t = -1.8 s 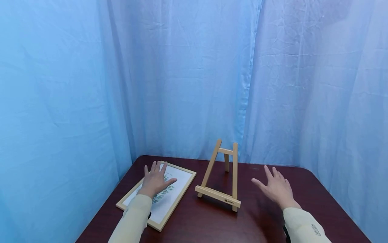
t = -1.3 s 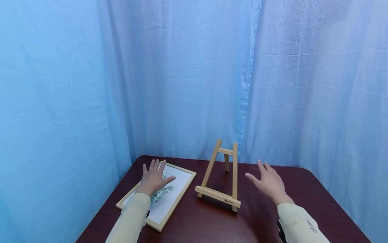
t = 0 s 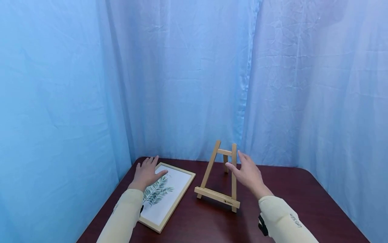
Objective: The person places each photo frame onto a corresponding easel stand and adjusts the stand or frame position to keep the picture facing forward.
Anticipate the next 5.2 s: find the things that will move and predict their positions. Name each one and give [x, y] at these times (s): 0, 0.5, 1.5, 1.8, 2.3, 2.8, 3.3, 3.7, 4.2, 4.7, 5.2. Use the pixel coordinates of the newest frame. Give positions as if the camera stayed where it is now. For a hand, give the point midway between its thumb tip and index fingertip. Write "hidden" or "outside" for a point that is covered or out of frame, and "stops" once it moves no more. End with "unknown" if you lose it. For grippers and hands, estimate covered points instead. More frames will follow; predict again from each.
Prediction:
left hand: [165, 163] [161, 162] [154, 164] [152, 165] [149, 168] [147, 173] [143, 178] [139, 182] [139, 184] [139, 187] [138, 192]
right hand: [235, 156] [227, 157] [211, 170] [205, 175] [197, 184] [190, 192] [185, 198] [183, 200] [184, 201] stops

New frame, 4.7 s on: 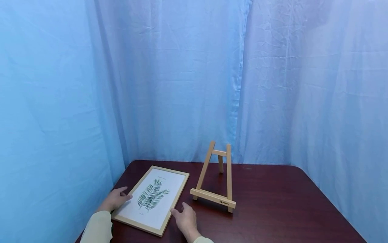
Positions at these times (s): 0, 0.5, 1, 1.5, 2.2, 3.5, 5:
wooden photo frame with leaf print: [152, 198] [152, 198] [153, 199] [153, 199] [154, 191] [160, 166] [170, 150]
left hand: [133, 191] [133, 196] [132, 199] [132, 199] [133, 194] [138, 172] [147, 156]
right hand: [181, 204] [180, 206] [178, 211] [177, 212] [179, 202] [187, 184] [198, 169]

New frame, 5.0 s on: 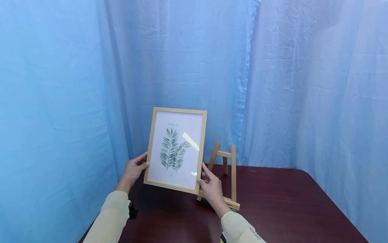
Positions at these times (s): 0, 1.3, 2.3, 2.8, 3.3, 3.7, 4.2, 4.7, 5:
wooden photo frame with leaf print: [176, 150] [196, 148] [212, 151] [218, 153] [220, 156] [220, 157] [221, 160] stops
left hand: [153, 156] [170, 153] [186, 155] [191, 156] [194, 159] [195, 159] [196, 162] stops
right hand: [203, 169] [222, 171] [239, 174] [245, 176] [247, 178] [247, 179] stops

